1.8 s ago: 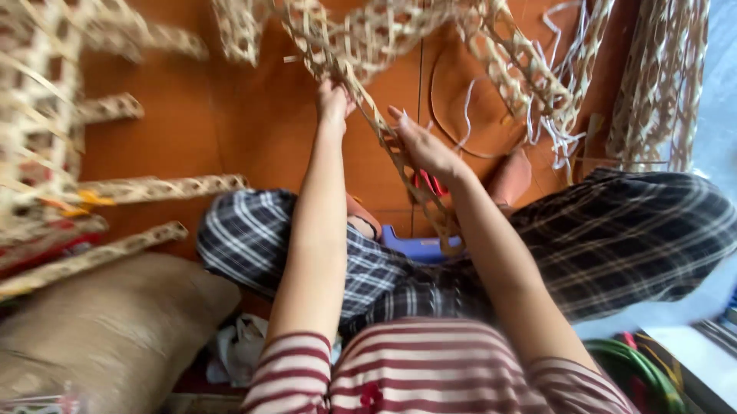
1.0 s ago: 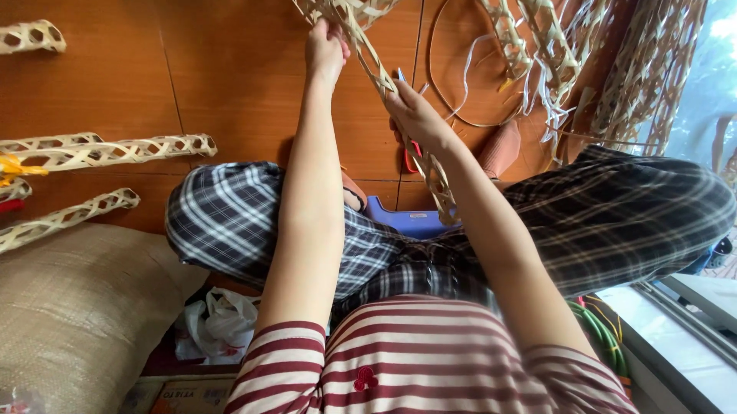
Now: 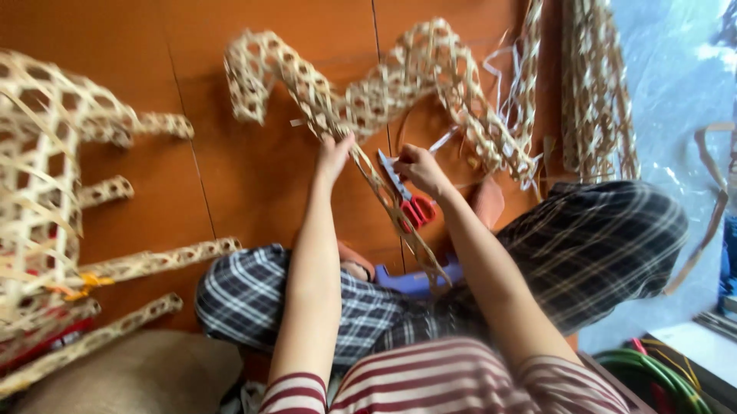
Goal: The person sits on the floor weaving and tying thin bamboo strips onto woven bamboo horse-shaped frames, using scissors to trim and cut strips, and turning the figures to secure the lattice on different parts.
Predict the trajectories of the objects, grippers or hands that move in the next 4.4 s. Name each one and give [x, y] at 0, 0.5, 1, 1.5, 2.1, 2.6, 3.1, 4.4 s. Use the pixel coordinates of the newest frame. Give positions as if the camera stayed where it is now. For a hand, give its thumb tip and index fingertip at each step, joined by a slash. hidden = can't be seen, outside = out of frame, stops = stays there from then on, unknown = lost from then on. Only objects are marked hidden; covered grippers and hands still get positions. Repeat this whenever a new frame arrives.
small woven bamboo horse frame with long front leg: [378, 98] [381, 115] [381, 115] [381, 115] [376, 111] [380, 106] [389, 112] [391, 125]
white tying strip: [442, 140] [442, 174] [370, 161] [355, 154] [412, 173] [428, 162] hidden [354, 147]
left hand: [353, 134]/[350, 141] [418, 175]/[419, 169] [354, 147]/[355, 147] [350, 150]/[350, 150] [334, 183]/[344, 162] [343, 155]/[343, 151] [343, 139]/[343, 136] [352, 147]/[355, 154]
right hand: [393, 163]/[400, 164] [395, 184]/[394, 177] [396, 182]/[391, 178] [355, 161]/[355, 155] [355, 153]/[359, 151] [354, 144]/[347, 137] [359, 149]/[350, 146] [360, 166]/[368, 171]

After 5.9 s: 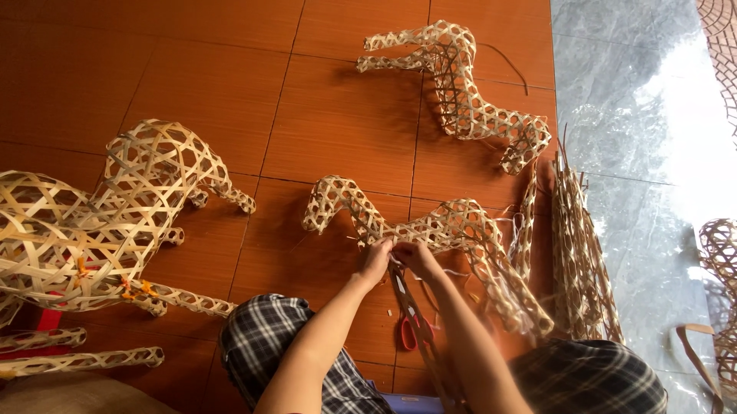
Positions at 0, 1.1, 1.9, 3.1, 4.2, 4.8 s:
small woven bamboo horse frame with long front leg: [426, 232] [429, 232] [426, 235] [429, 233] [421, 236] [407, 234]
red-handled scissors: [409, 319] [409, 319] [409, 319] [409, 319] [420, 296] [418, 292]
white tying strip: [395, 244] [401, 238] [403, 244] [400, 240] [403, 235] [407, 230]
left hand: [392, 246]/[397, 254] [402, 246]/[405, 253] [397, 249]/[400, 251] [393, 230]/[401, 248] [400, 255]/[396, 261] [387, 245]/[380, 242]
right hand: [395, 253]/[391, 251] [397, 249]/[392, 245] [419, 241]/[414, 243] [401, 250]/[401, 252] [416, 315]/[423, 303] [414, 301]/[425, 306]

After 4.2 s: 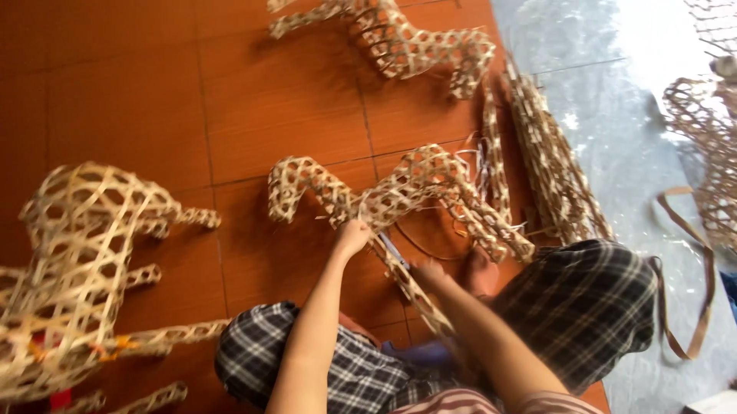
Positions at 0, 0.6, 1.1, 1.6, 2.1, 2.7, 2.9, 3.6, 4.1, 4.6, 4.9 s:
small woven bamboo horse frame with long front leg: [386, 202] [380, 206] [380, 200] [392, 200] [392, 201] [386, 193] [385, 194] [389, 193] [377, 204] [377, 204] [367, 189]
red-handled scissors: [401, 260] [395, 257] [415, 249] [403, 245] [388, 238] [404, 236] [405, 234] [393, 241] [396, 276] stops
white tying strip: [366, 207] [370, 201] [371, 214] [385, 205] [381, 202] [383, 194] [386, 195] [391, 194] [417, 225] [395, 233] [404, 203]
left hand: [370, 227]/[368, 234] [355, 222]/[346, 221] [345, 212]/[341, 212] [346, 194]/[346, 200] [347, 197]/[346, 199] [355, 194]/[357, 197] [357, 194]/[361, 199] [372, 194]/[375, 201] [408, 238]/[411, 243] [393, 232]/[395, 235] [307, 203]/[311, 205]
right hand: [404, 278]/[408, 264] [398, 266]/[409, 267] [412, 269]/[415, 266] [394, 271]/[411, 252] [383, 263]/[389, 245] [402, 257]/[416, 241] [402, 252]/[416, 236] [380, 250]/[399, 242] [422, 247]/[427, 247] [398, 237]/[393, 234] [427, 201]/[430, 197]

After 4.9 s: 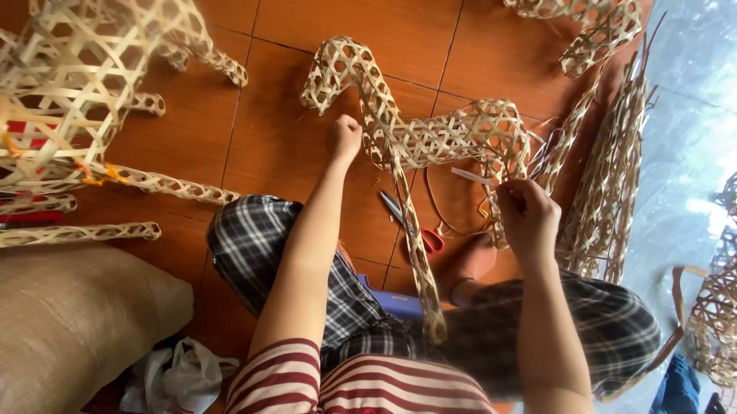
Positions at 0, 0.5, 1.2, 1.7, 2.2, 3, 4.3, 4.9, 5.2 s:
small woven bamboo horse frame with long front leg: [428, 140] [442, 117] [508, 116] [511, 133] [501, 130] [504, 144] [512, 150] [497, 149] [495, 138]
white tying strip: [474, 178] [462, 189] [435, 154] [427, 159] [424, 165] [453, 163] [438, 143] [472, 228] [485, 226]
left hand: [357, 124]/[359, 127] [385, 106]/[381, 109] [417, 119]/[412, 107] [431, 128]/[420, 120] [438, 136]/[435, 113] [439, 138]/[436, 124] [425, 136]/[438, 126] [411, 143]/[409, 136] [415, 141]/[410, 133]
right hand: [501, 189]/[507, 187] [485, 196]/[488, 193] [438, 174]/[455, 133] [425, 171]/[462, 134] [416, 174]/[450, 129] [465, 181]/[465, 172] [442, 150]/[429, 148] [424, 156]/[430, 142] [429, 156]/[441, 137]

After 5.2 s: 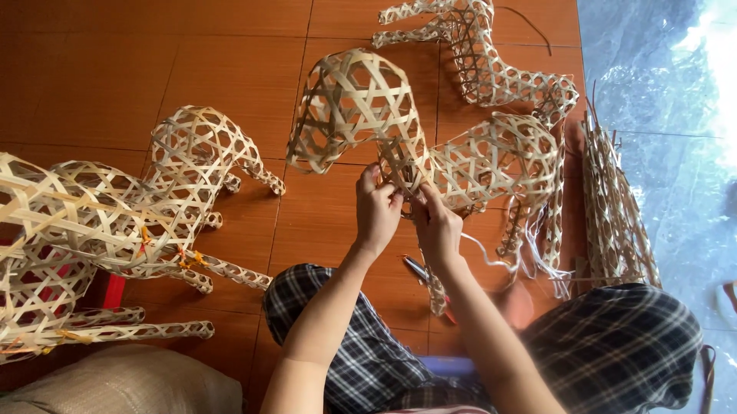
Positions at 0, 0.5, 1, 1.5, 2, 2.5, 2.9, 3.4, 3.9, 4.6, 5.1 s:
small woven bamboo horse frame with long front leg: [457, 173] [471, 178] [465, 168] [475, 180] [473, 181] [479, 176] [482, 175] [480, 171] [486, 176] [482, 172] [485, 178]
white tying strip: [478, 246] [476, 253] [477, 233] [417, 223] [413, 227] [433, 228] [423, 228] [423, 227] [441, 231] [453, 208] [439, 194]
left hand: [405, 193]/[400, 189] [407, 193]/[402, 195] [418, 195]/[417, 197] [421, 206]/[422, 204] [416, 213]/[413, 214] [432, 202]/[427, 192] [409, 188]/[407, 195] [430, 199]/[429, 204] [440, 202]/[440, 188] [433, 205]/[435, 197] [430, 197]/[431, 183]
right hand: [416, 199]/[421, 183] [437, 193]/[436, 199] [428, 202]/[429, 204] [426, 207]/[421, 197] [419, 220]/[420, 212] [437, 206]/[433, 192] [452, 191]/[459, 201] [447, 193]/[447, 194] [441, 205]/[445, 193] [475, 195]/[462, 189] [432, 205]/[434, 195]

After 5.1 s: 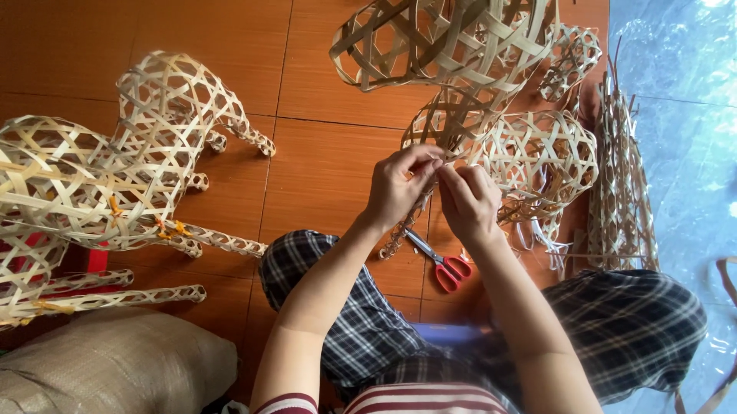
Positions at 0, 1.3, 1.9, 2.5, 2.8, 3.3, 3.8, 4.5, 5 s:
small woven bamboo horse frame with long front leg: [501, 147] [482, 137] [488, 135] [462, 137] [476, 142] [475, 141] [460, 142] [463, 143] [450, 141]
red-handled scissors: [440, 261] [440, 261] [440, 261] [440, 261] [436, 256] [426, 254] [423, 283] [410, 174] [427, 277]
white tying strip: [447, 163] [439, 170] [500, 191] [442, 204] [446, 198] [445, 195] [421, 193] [395, 174] [411, 210]
left hand: [438, 166]/[440, 150] [404, 145]/[401, 136] [386, 139]/[378, 131] [416, 150]/[411, 147] [414, 148]/[408, 145] [407, 141]/[404, 142] [399, 140]/[396, 139] [393, 139]/[395, 144] [393, 141]/[392, 145]
right hand: [439, 175]/[443, 164] [451, 168]/[465, 148] [445, 167]/[474, 139] [405, 247]/[403, 237] [444, 265]/[447, 257] [415, 254]/[417, 247] [418, 311]/[416, 296] [409, 186]/[397, 184] [419, 284]/[429, 286]

